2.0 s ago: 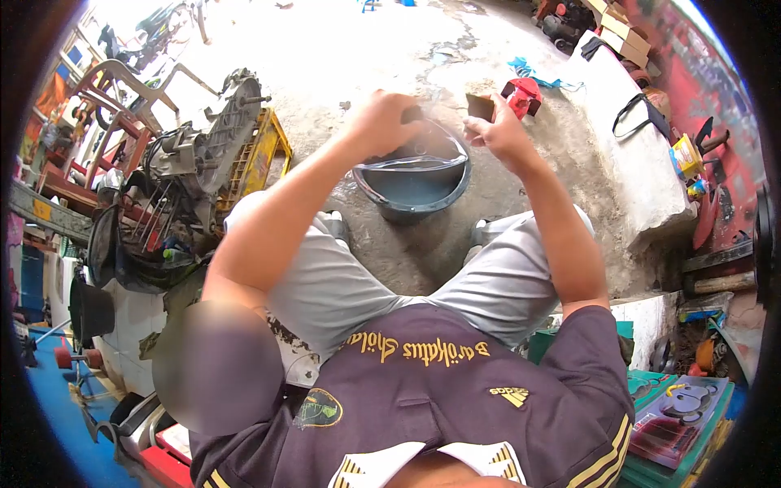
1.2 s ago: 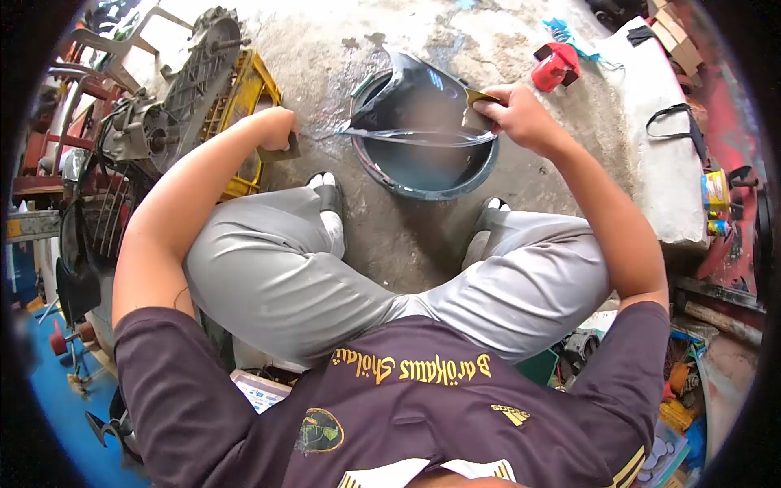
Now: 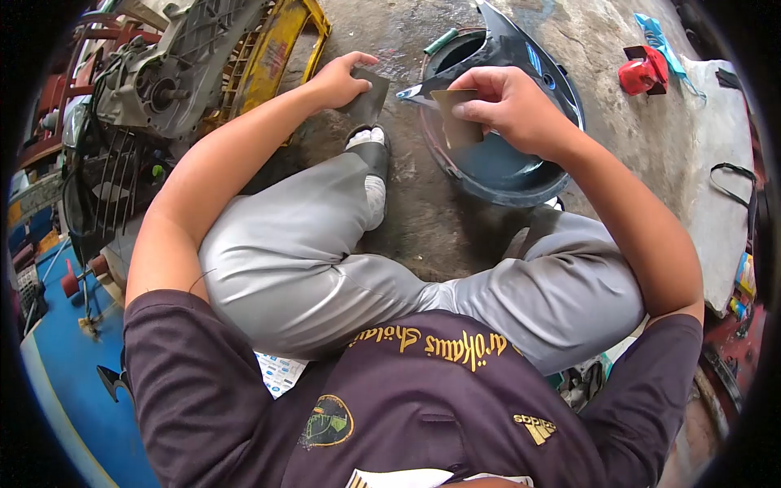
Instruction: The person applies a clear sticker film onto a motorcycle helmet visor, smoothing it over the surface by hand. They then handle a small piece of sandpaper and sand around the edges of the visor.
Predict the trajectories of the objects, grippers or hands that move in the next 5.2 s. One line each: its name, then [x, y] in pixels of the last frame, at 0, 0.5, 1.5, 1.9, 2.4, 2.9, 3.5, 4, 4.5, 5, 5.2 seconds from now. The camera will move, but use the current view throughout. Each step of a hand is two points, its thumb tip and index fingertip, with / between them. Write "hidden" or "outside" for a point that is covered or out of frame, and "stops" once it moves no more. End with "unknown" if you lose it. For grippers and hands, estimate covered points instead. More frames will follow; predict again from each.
small olive-backed sandpaper piece: [458, 117] [447, 111] [528, 102] [603, 131] [657, 175] [701, 169] [714, 171] [721, 193] [697, 175] [693, 178] [690, 181]
dark gray sandpaper piece: [366, 95] [339, 58] hidden hidden hidden hidden hidden hidden hidden hidden hidden
left hand: [369, 87]/[374, 65] [356, 89]/[330, 53] [512, 116]/[483, 96] [575, 155]/[554, 129] [640, 159]/[655, 148] [673, 163]/[675, 146] [705, 174]/[693, 134] [717, 182]/[715, 146] [706, 165]/[704, 144] [691, 169]/[697, 142] [684, 173]/[694, 150]
right hand: [457, 110]/[449, 104] [446, 103]/[438, 97] [543, 88]/[536, 88] [633, 127]/[610, 119] [681, 159]/[657, 160] [720, 187]/[720, 155] [708, 180]/[714, 158] [723, 206]/[731, 181] [701, 185]/[707, 158] [700, 190]/[697, 162] [698, 191]/[696, 166]

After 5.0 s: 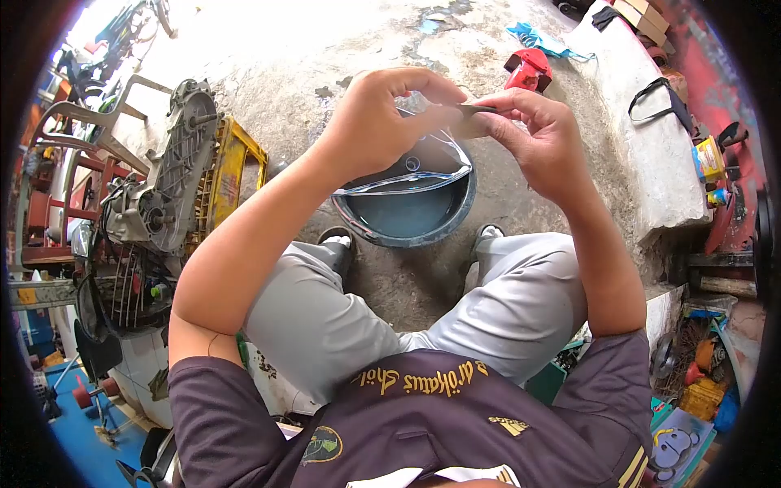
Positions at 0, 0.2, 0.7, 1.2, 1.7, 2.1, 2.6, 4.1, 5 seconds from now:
left hand: [452, 118]/[453, 98] [450, 125]/[455, 104] [448, 120]/[451, 103] [451, 119]/[456, 105] [450, 120]/[456, 107] [452, 117]/[456, 102] [449, 118]/[453, 100] [448, 122]/[464, 112] [449, 113]/[451, 98]

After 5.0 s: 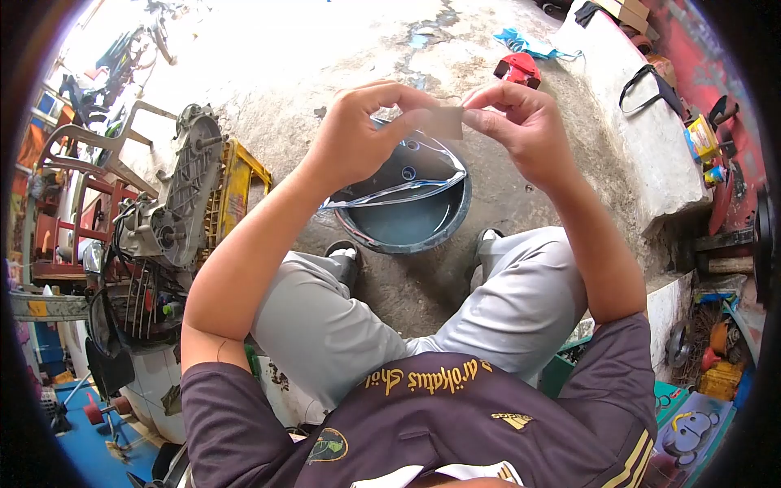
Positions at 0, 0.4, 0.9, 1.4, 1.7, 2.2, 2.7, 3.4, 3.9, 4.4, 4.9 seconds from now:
left hand: [426, 117]/[428, 104] [432, 125]/[433, 111] [428, 123]/[432, 109] [429, 123]/[432, 105] [426, 124]/[430, 105] [425, 120]/[423, 98] [428, 123]/[428, 99] [426, 134]/[436, 111] [424, 135]/[438, 119] [426, 132]/[433, 118] [429, 133]/[441, 107]
right hand: [466, 116]/[461, 109] [467, 116]/[464, 109] [461, 121]/[454, 107] [460, 117]/[452, 104] [456, 119]/[448, 103] [455, 119]/[448, 105] [454, 121]/[448, 108] [449, 125]/[448, 108] [450, 135]/[445, 123] [450, 139]/[444, 122] [453, 130]/[449, 121]

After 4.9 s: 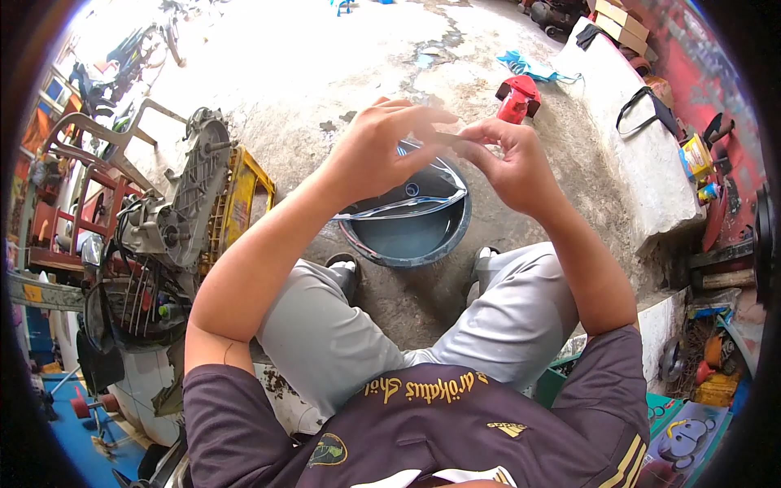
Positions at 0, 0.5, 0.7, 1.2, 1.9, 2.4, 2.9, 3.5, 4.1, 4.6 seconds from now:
small olive-backed sandpaper piece: [449, 142] [450, 148] [447, 146] [447, 147] [449, 146] [457, 151] [449, 158] [446, 151] [448, 147] [455, 147]
left hand: [440, 151]/[452, 127] [439, 155]/[449, 134] [438, 148]/[449, 123] [434, 151]/[442, 139] [439, 150]/[442, 143] [441, 157]/[448, 138] [441, 159]/[444, 151] [437, 153]/[439, 149] [437, 150]/[439, 146] [446, 153]/[450, 147]
right hand: [461, 148]/[457, 140] [457, 155]/[451, 150] [456, 154]/[450, 150] [455, 151]/[450, 148] [455, 150]/[453, 146] [457, 155]/[453, 161] [457, 165]/[459, 167] [457, 157]/[453, 152] [457, 154]/[451, 156] [462, 142]/[451, 150]

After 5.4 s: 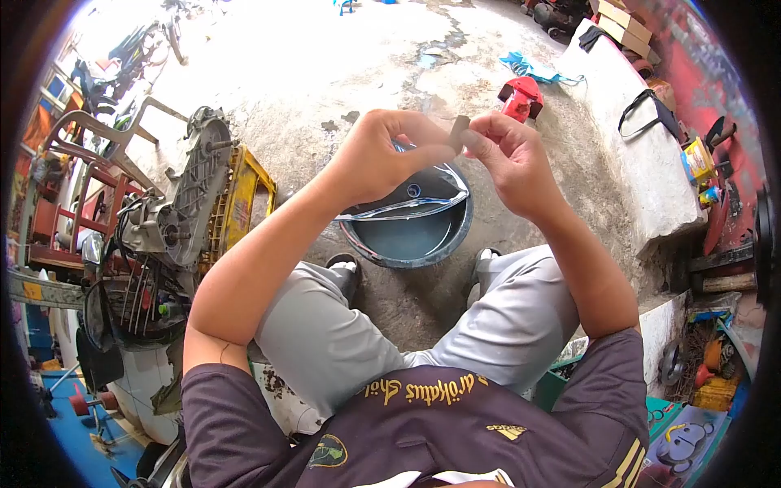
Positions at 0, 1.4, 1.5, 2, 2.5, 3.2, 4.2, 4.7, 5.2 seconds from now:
small olive-backed sandpaper piece: [458, 133] [465, 127] [468, 133] [451, 126] [456, 131] [455, 134] [458, 132] [454, 134] [458, 153]
left hand: [446, 159]/[444, 149] [447, 145]/[446, 137] [444, 154]/[446, 145] [442, 135]/[438, 127] [448, 143]/[438, 130] [446, 145]/[446, 129] [448, 140]/[446, 139] [443, 133]/[440, 137] [446, 158]/[443, 153]
right hand: [463, 137]/[457, 137] [478, 126]/[468, 129] [478, 131]/[468, 135] [464, 144]/[457, 140] [461, 148]/[459, 144] [461, 142]/[457, 137] [454, 144]/[450, 141] [452, 149]/[451, 143] [462, 163]/[461, 155]

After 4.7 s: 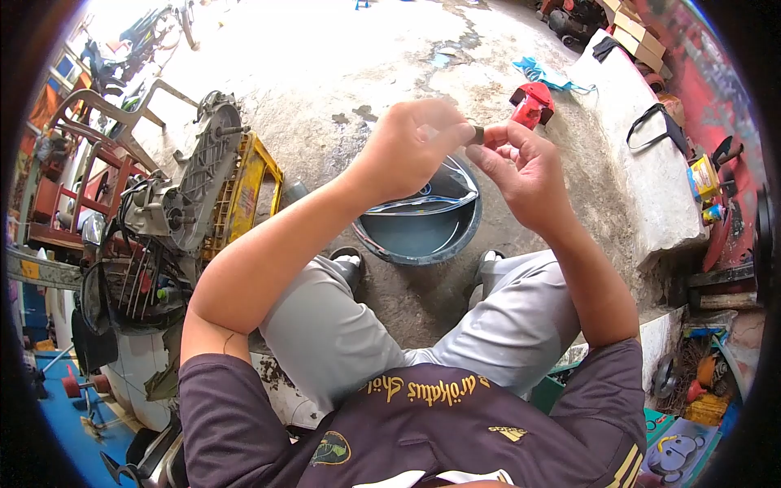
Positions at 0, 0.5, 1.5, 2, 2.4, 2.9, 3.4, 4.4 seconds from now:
small olive-backed sandpaper piece: [476, 134] [479, 153] [482, 142] [485, 139] [486, 146] [479, 133] [479, 140] [477, 149]
left hand: [466, 132]/[462, 136] [468, 157]/[464, 152] [473, 140]/[468, 140] [473, 139]/[468, 142] [475, 152]/[471, 150] [469, 137]/[464, 142] [470, 147]/[465, 145] [466, 144]/[464, 149]
right hand: [474, 148]/[473, 142] [482, 163]/[480, 155] [480, 155]/[479, 154] [482, 149]/[480, 150] [484, 159]/[484, 160] [482, 145]/[480, 146] [485, 147]/[483, 150] [481, 155]/[478, 158]

